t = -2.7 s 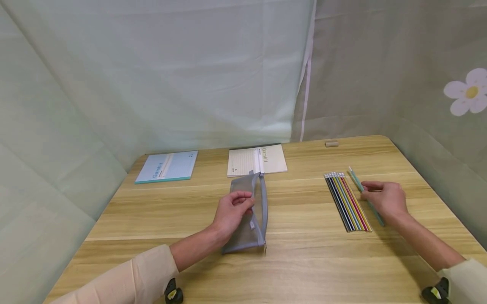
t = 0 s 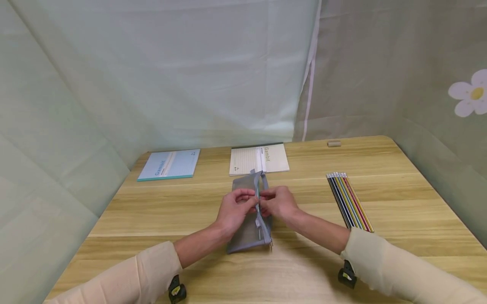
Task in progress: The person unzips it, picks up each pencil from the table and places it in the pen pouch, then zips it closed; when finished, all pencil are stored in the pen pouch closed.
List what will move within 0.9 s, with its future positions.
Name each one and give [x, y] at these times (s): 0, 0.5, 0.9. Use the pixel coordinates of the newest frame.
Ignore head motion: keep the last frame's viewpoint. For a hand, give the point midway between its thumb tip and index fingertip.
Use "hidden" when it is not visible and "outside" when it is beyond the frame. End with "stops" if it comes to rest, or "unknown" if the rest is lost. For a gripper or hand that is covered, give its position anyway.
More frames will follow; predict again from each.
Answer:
right hand: [251, 199] [259, 186] [283, 172]

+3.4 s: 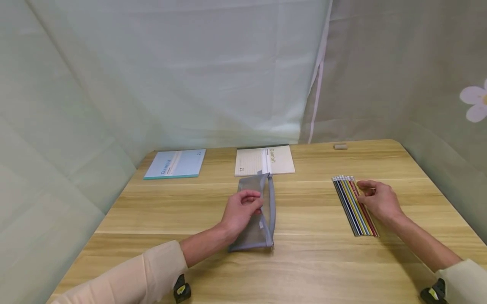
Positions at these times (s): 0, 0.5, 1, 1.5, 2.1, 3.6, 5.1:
yellow pencil: [366, 206] [370, 206] [373, 202] [355, 190] [305, 197] hidden hidden
right hand: [352, 193] [354, 193] [354, 184] [339, 173] [297, 179] [258, 193] [338, 172]

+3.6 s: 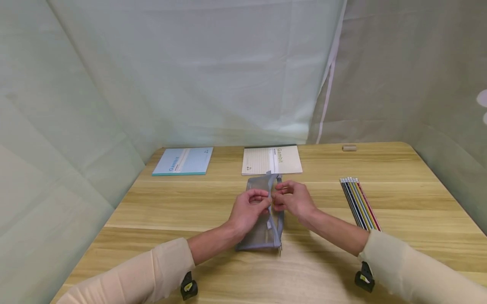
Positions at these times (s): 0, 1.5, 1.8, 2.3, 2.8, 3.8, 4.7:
red pencil: [369, 206] [369, 206] [369, 206] [375, 212] [379, 214] [374, 195] [307, 189]
right hand: [266, 193] [347, 174] [354, 180] [358, 188] [358, 192] [357, 171] [302, 166]

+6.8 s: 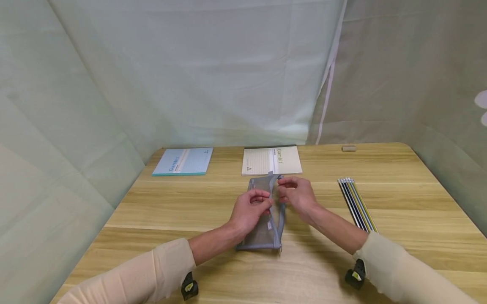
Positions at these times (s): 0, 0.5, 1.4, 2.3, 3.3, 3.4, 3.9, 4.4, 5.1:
yellow pencil: [365, 206] [365, 206] [365, 206] [365, 206] [377, 206] [375, 202] [363, 183] [331, 183] [292, 198]
right hand: [271, 186] [296, 177] [352, 180] [352, 190] [352, 185] [351, 183] [342, 163] [316, 160] [287, 175]

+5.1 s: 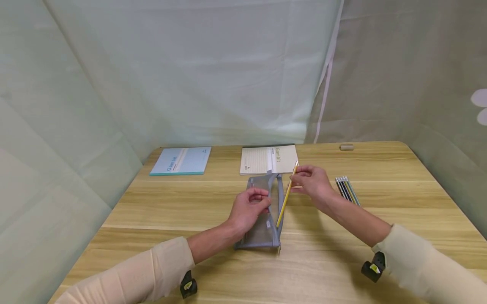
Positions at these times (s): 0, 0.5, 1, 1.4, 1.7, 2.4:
yellow pencil: [287, 194] [280, 203] [277, 205] [275, 209] [273, 205] hidden
right hand: [285, 174] [274, 184] [270, 190] [267, 193] [266, 190] [277, 181]

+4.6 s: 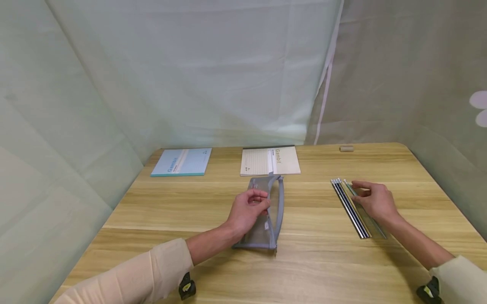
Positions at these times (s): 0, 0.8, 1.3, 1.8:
teal pencil: [365, 209] [365, 202] [348, 186] [321, 181]
right hand: [345, 192] [347, 183] [336, 167] [315, 163]

